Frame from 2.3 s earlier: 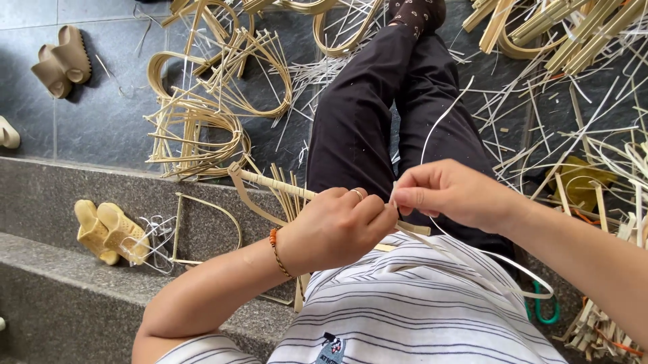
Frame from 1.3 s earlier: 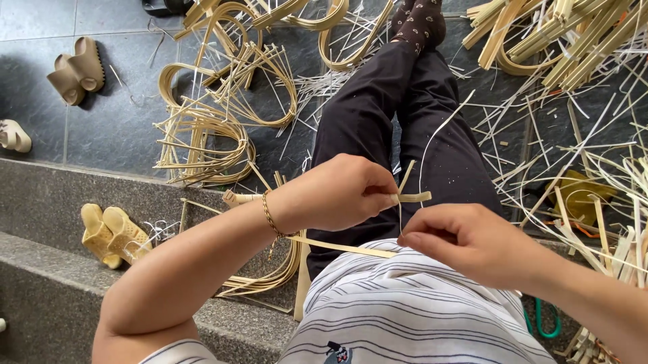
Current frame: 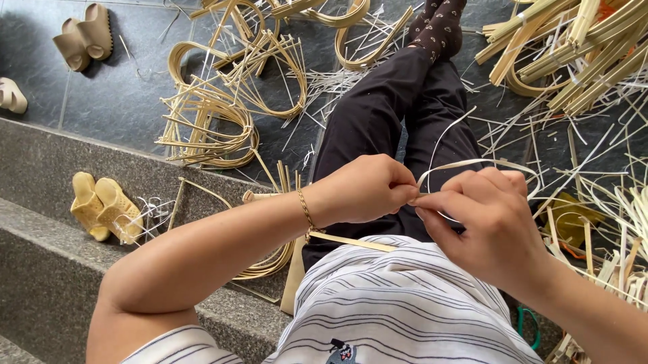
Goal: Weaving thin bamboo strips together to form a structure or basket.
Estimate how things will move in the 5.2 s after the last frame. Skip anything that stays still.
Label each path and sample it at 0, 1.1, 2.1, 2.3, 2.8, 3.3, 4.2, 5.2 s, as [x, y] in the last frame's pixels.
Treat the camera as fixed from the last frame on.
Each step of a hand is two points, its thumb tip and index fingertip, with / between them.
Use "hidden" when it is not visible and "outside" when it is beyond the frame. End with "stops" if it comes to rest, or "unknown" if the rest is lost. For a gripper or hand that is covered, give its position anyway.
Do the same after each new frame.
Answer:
D-shaped bamboo frame with wrapped crossbar: [319, 214] [316, 203] [326, 173] [311, 185] [306, 185] [304, 178] [243, 144] [312, 210]
thin white binding strip: [476, 162] [441, 138] [476, 212] [410, 227] [406, 222] [406, 219] [415, 101] [395, 141]
left hand: [415, 194]/[413, 199] [401, 204]/[401, 204] [395, 210]/[397, 204] [388, 232]/[384, 224] [393, 204]/[382, 203] [391, 198]/[379, 198] [323, 71]/[326, 60] [366, 183]/[371, 172]
right hand: [421, 212]/[428, 203] [421, 195]/[441, 191] [462, 175]/[445, 161] [400, 213]/[395, 232] [417, 256]/[422, 253] [424, 250]/[409, 238] [362, 253]/[354, 243] [386, 189]/[376, 175]

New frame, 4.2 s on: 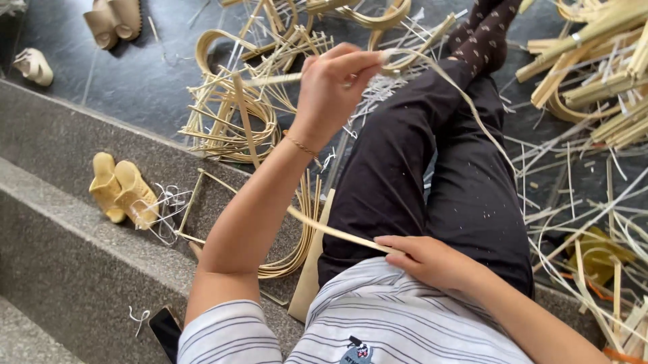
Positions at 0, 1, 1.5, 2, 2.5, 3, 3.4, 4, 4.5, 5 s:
D-shaped bamboo frame with wrapped crossbar: [283, 131] [348, 206] [349, 205] [357, 198] [337, 245] [352, 223] [355, 213] [356, 219] [349, 215] [354, 212]
thin white binding strip: [471, 106] [448, 145] [447, 145] [455, 144] [446, 206] [450, 159] [448, 110] [424, 116] [456, 156] [499, 174]
left hand: [378, 66]/[382, 55] [410, 184]/[417, 174] [417, 190]/[425, 179] [432, 195]/[429, 177] [383, 223]/[388, 214] [403, 193]/[406, 194] [424, 181]/[412, 175] [410, 178]/[413, 170] [404, 179]/[410, 172] [411, 184]/[417, 176]
right hand: [387, 254]/[378, 243] [428, 193]/[417, 177] [424, 197]/[413, 189] [426, 199]/[414, 180] [389, 223]/[385, 217] [431, 179]/[418, 186] [429, 150]/[427, 163] [385, 237]/[388, 233] [423, 176]/[422, 174] [440, 159]/[414, 185]

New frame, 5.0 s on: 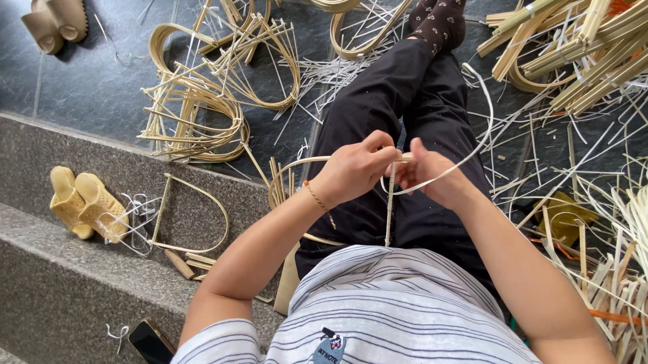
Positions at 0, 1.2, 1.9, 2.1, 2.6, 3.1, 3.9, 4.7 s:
thin white binding strip: [476, 150] hidden [402, 184] [412, 180] [456, 164] [408, 175] [408, 170] [460, 160]
left hand: [390, 168]/[396, 159] [390, 151]/[392, 145] [391, 164]/[393, 159] [409, 185]/[399, 168] [407, 194]/[399, 187] [407, 196]/[398, 189] [394, 159]/[414, 148] [396, 149]/[382, 150]

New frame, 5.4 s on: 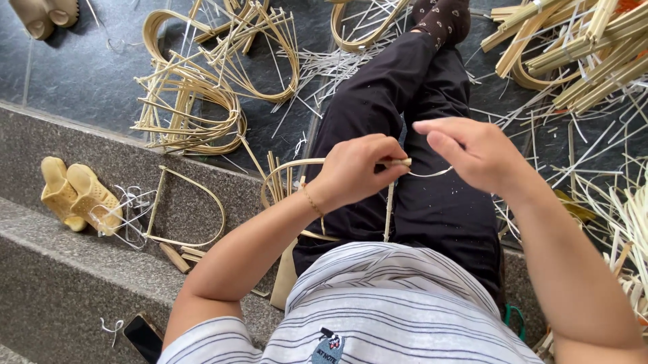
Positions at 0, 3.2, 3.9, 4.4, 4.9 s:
D-shaped bamboo frame with wrapped crossbar: [332, 200] [358, 169] [352, 218] stops
thin white binding strip: [433, 174] [520, 178] [430, 160] [447, 142] [430, 141]
left hand: [405, 171]/[399, 163] [479, 162]/[475, 158] [405, 163]/[400, 155] [400, 163]/[408, 154] [409, 171]/[400, 165]
right hand: [425, 147]/[414, 139] [523, 51]/[520, 51] [416, 170]/[408, 166] [407, 177]/[414, 141] [448, 147]/[443, 149]

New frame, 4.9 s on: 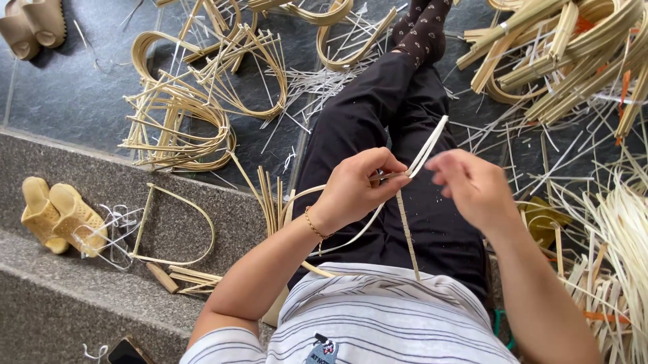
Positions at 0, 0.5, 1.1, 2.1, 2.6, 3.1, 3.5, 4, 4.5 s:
D-shaped bamboo frame with wrapped crossbar: [354, 231] [358, 234] [363, 231] [370, 187] [463, 104] [476, 106] [473, 99] [459, 101] [476, 115]
thin white binding strip: [425, 152] [417, 188] [375, 214] [402, 166] [430, 137] [442, 124] [444, 119] [442, 122] [468, 127]
green-handled scissors: [499, 322] [499, 322] [499, 322] [499, 322] [499, 322] [501, 305] [497, 301] [522, 304] [502, 229]
left hand: [407, 181]/[397, 175] [402, 184]/[408, 174] [399, 178]/[408, 171] [362, 126]/[370, 125] [422, 82]/[425, 68] [420, 113]/[424, 103] [410, 113]/[413, 108] [409, 122]/[411, 118] [436, 147]/[440, 140]
right hand: [442, 158]/[436, 160] [405, 161]/[402, 146] [420, 185]/[414, 177] [615, 209]/outside [480, 328]/[504, 297] [484, 330]/[502, 294] [487, 322]/[499, 294] [494, 306]/[509, 294] [457, 246]/[460, 223]

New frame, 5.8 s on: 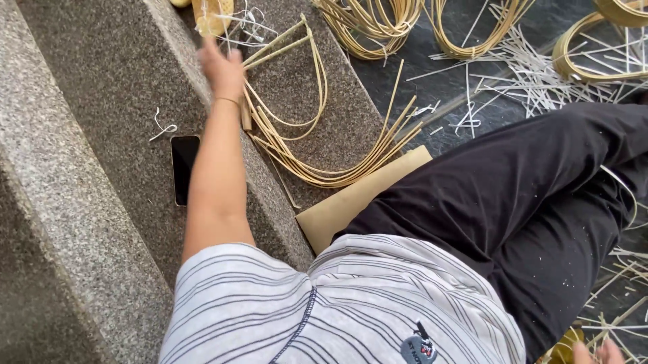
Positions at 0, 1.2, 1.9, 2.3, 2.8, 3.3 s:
long curved bamboo strip: hidden [369, 133] [366, 210] [405, 236] stops
left hand: [234, 53]/[226, 45] [373, 140]/[360, 143] [423, 32]/[425, 24] [537, 203]/[558, 186] [568, 204]/[581, 187] [578, 220]/[606, 204]
right hand: [584, 338]/[611, 337] [573, 331]/[596, 324] [418, 279]/[417, 265] [539, 354]/[533, 345] outside outside

